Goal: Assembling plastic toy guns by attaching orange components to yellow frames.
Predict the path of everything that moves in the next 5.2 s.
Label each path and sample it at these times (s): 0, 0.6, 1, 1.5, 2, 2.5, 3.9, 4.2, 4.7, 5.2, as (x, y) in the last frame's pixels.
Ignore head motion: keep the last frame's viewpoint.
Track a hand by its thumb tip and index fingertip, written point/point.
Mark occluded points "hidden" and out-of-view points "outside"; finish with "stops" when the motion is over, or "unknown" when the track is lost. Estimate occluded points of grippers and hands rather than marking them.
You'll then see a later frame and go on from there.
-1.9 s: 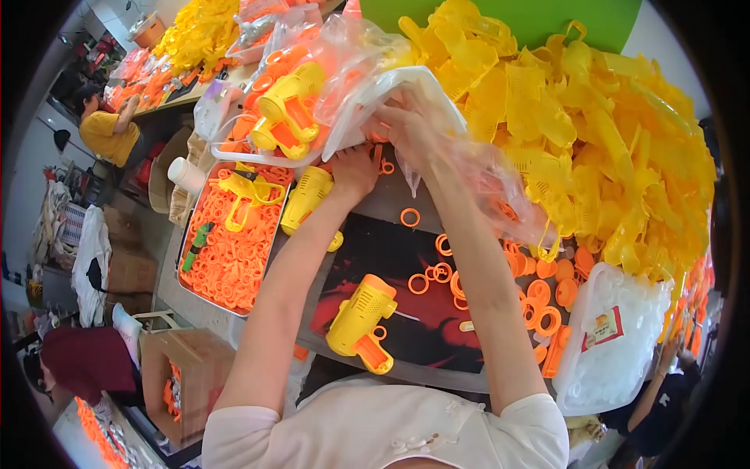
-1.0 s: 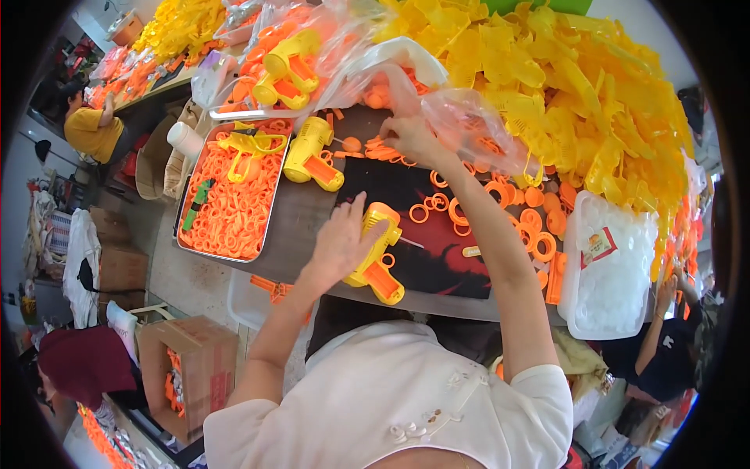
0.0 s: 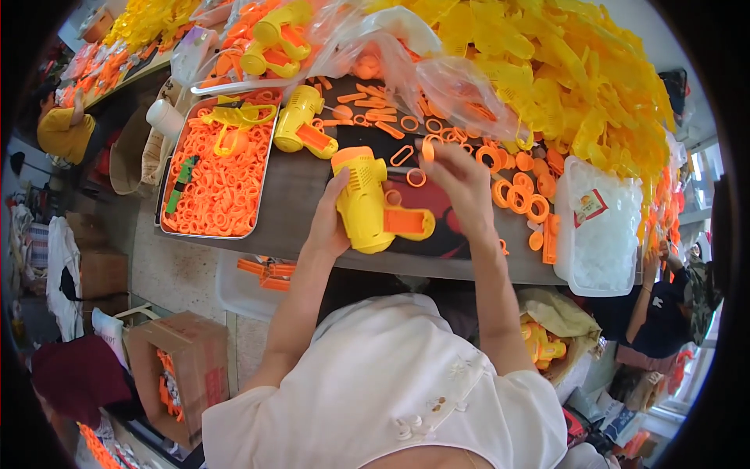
yellow toy gun with orange muzzle: (366, 204) (395, 176) (376, 164) (388, 190) (394, 194) (427, 207) (434, 249) (431, 234) (409, 213) (416, 207)
round orange dome cap: hidden hidden hidden hidden hidden (436, 191) hidden hidden (396, 200) (404, 190)
left hand: (343, 166)/(378, 165) (415, 197)/(364, 145) (377, 179)/(340, 137) (386, 213)/(378, 168) (396, 221)/(378, 172) (426, 230)/(415, 182) (433, 263)/(444, 235) (432, 251)/(443, 215) (409, 235)/(386, 179) (418, 225)/(394, 171)
right hand: (424, 165)/(421, 145) (406, 211)/(417, 201) (378, 207)/(404, 158) (505, 173)/(513, 160) (528, 162)/(538, 148) (449, 187)/(437, 168) (435, 207)/(428, 210) (430, 192)/(426, 198) (491, 155)/(502, 158) (489, 207)/(486, 182)

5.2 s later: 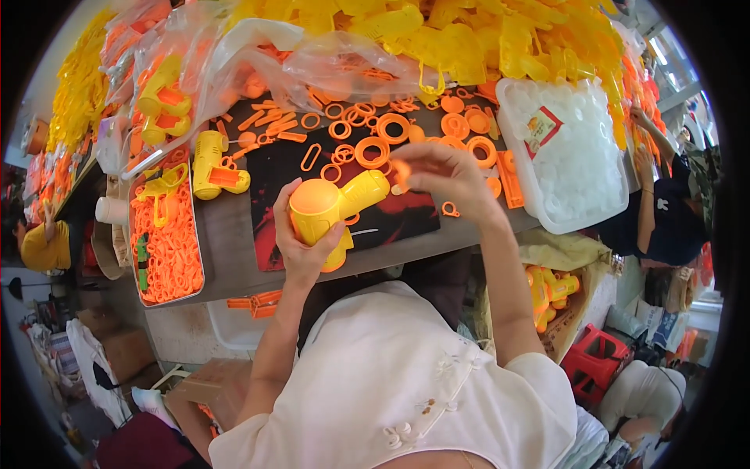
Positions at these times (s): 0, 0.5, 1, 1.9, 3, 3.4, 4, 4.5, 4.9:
yellow toy gun with orange muzzle: (327, 210) (356, 225) (349, 249) (293, 237) (348, 212) (342, 206) (332, 213) (324, 219) (340, 210)
round orange dome cap: (314, 196) (346, 205) (348, 242) hidden hidden hidden (308, 228) (290, 236) (319, 218)
small orange oval cap: (400, 171) (423, 216) hidden hidden (400, 260) (376, 276) hidden hidden hidden
small orange ring: hidden hidden (326, 175) (339, 188) (364, 193) hidden hidden hidden hidden
left hand: (342, 224)/(297, 182) (366, 242)/(332, 187) (365, 265)/(332, 219) (279, 219)/(277, 203) (342, 200)/(328, 159) (360, 200)/(318, 155) (338, 234)/(318, 180) (312, 240)/(297, 207) (343, 224)/(330, 191)
right hand: (411, 177)/(400, 150) (394, 195)/(366, 195) (380, 184)/(351, 213) (348, 199)/(350, 192) (372, 189)/(372, 190) (364, 195)/(355, 173) (359, 193)/(358, 173) (325, 150)/(320, 146) (348, 202)/(349, 197)

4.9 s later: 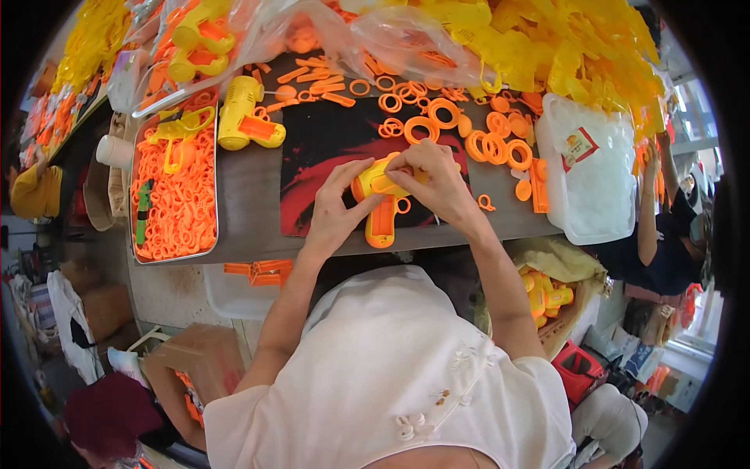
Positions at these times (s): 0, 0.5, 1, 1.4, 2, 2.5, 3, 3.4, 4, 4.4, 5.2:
yellow toy gun with orange muzzle: (380, 184) (379, 186) (393, 177) (405, 174) (399, 177) (394, 179) (398, 178) (399, 176) (400, 179) (396, 184) (360, 184)
round orange dome cap: (356, 189) (353, 185) (349, 182) hidden hidden hidden hidden hidden hidden hidden (380, 170)
orange oblong loop: (365, 132) (375, 153) (384, 174) (395, 174) (396, 177) hidden hidden hidden hidden (396, 181) hidden
small oblong label sticker: (452, 171) (452, 171) (446, 169) (456, 171) (398, 177) (397, 176) (396, 178) (397, 177) (397, 180) (395, 182) hidden
left hand: (382, 199)/(372, 163) (365, 185)/(361, 165) (367, 181)/(362, 162) (384, 185)/(379, 167) (388, 188)/(386, 171) (390, 190)/(389, 170) (388, 194)/(391, 182) (387, 193)/(390, 181) (388, 196)/(394, 183) (386, 200)/(394, 185) (358, 206)/(360, 157)
right hand: (393, 177)/(394, 172) (404, 170)/(406, 165) (452, 169)/(461, 164) (469, 176)/(473, 177) (418, 175)/(424, 170) (414, 199)/(394, 183) (424, 190)/(415, 164) (413, 175)/(414, 155) (413, 178)/(410, 156) (410, 195)/(407, 156) (496, 115)/(496, 104)

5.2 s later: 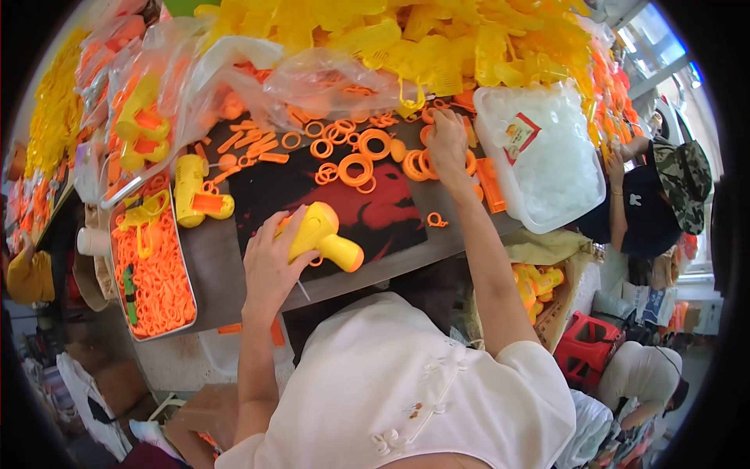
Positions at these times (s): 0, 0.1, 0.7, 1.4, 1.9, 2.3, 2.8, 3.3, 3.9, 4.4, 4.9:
yellow toy gun with orange muzzle: (309, 233) (312, 233) (310, 232) (324, 227) (340, 213) (334, 219) (320, 225) (331, 219) (328, 216) (319, 223) (312, 227)
round orange dome cap: (325, 216) (327, 215) (327, 213) (337, 207) (362, 196) (360, 197) (357, 199) (354, 201) (350, 199) (342, 206) (334, 209)
small orange oval cap: (357, 260) (357, 262) (357, 261) (366, 257) (386, 245) (386, 246) (382, 248) (379, 249) (373, 246) (366, 253) (357, 258)
orange oblong loop: hidden hidden hidden hidden hidden (347, 202) (334, 206) (323, 209) (322, 209) (314, 217) (305, 220)
small oblong label sticker: hidden hidden hidden hidden hidden hidden hidden hidden (473, 177) (463, 214) (415, 199)
small oblong label sticker: hidden hidden hidden hidden hidden hidden hidden hidden (464, 180) (453, 221) (407, 215)
left hand: (314, 254)/(302, 209) (313, 255)/(302, 210) (313, 255)/(302, 210) (324, 248)/(314, 204) (333, 231)/(323, 194) (317, 217)/(320, 198) (332, 220)/(327, 199) (320, 220)/(314, 201) (315, 220)/(309, 201) (305, 226)/(301, 207) (301, 223)/(294, 199)
right hand: (432, 126)/(430, 114) (444, 122)/(443, 106) (454, 111)/(457, 100) (410, 128)/(407, 123) (388, 147)/(385, 147) (345, 204)/(341, 197) (339, 212)/(331, 206) (447, 191)/(470, 170) (470, 203)/(473, 183) (456, 250)/(459, 227) (425, 205)/(422, 199)

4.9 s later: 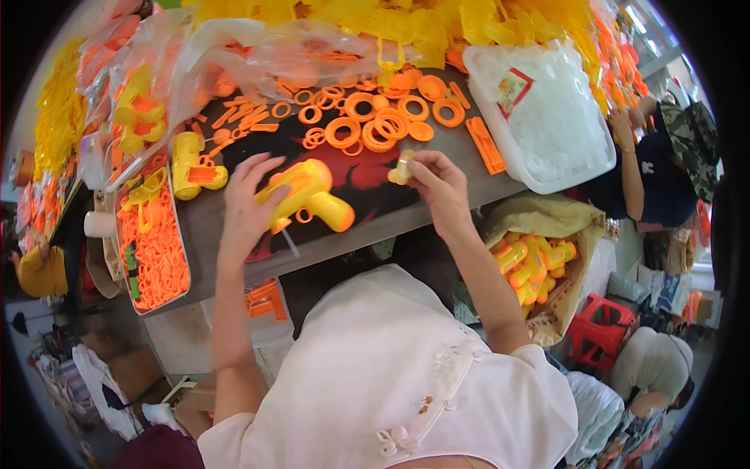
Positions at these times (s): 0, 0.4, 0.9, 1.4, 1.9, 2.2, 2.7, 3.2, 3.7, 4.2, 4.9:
yellow toy gun with orange muzzle: (301, 191) (292, 199) (292, 199) (319, 182) (320, 181) (319, 181) (321, 183) (319, 180) (319, 180) (354, 251) (548, 293)
small orange oval cap: (347, 222) (347, 223) (347, 223) (364, 217) (364, 218) (365, 216) (367, 218) (365, 220) (365, 223) hidden hidden
orange oblong loop: (293, 184) (299, 182) (307, 180) (315, 177) (317, 176) (318, 176) (320, 179) hidden hidden hidden hidden
small oblong label sticker: (405, 159) (349, 160) (343, 160) (359, 160) (324, 174) (319, 176) (321, 178) (316, 177) hidden hidden hidden
small oblong label sticker: (397, 176) (360, 174) stops
left hand: (290, 187)/(282, 164) (350, 156)/(342, 152) (332, 168)/(325, 158) (308, 193)/(296, 171) (310, 192)/(300, 178) (311, 190)/(303, 178) (313, 193)/(304, 178) (311, 197)/(313, 183) (309, 199)/(311, 189) (364, 275)/(366, 224) (401, 280)/(421, 251)
right hand: (416, 164)/(413, 160) (370, 158)/(369, 151) (353, 159)/(359, 156) (373, 153)/(376, 157) (349, 160)/(354, 163) (339, 164)/(348, 161) (343, 168)/(325, 157) (327, 168)/(327, 158) (324, 180)/(318, 160) (365, 274)/(366, 225) (551, 294)/(551, 299)

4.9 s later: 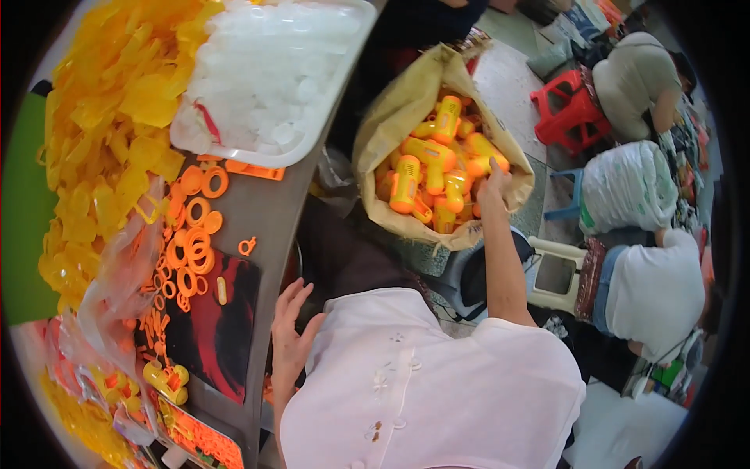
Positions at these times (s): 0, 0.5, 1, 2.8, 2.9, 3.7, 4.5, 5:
yellow toy gun with white nozzle: (165, 382) (165, 382) (159, 375) (198, 359) (203, 374) (197, 338) (193, 367) (187, 329)
large orange ring: hidden hidden hidden (181, 279) (181, 279) (181, 279) (203, 252) (168, 321)
left hand: (323, 319)/(310, 287) (339, 310)/(328, 289) (172, 374)/(157, 378) (235, 367)/(177, 341) (249, 382)/(181, 356) (219, 341)/(176, 317) (214, 361)/(177, 356) (210, 327)/(173, 315)
right hand: (485, 156)/(492, 156) (284, 254)/(272, 249) (257, 236)/(244, 234) (217, 349)/(187, 325) (228, 363)/(196, 347) (245, 307)/(219, 295) (221, 249)/(210, 240) (193, 321)/(162, 304)

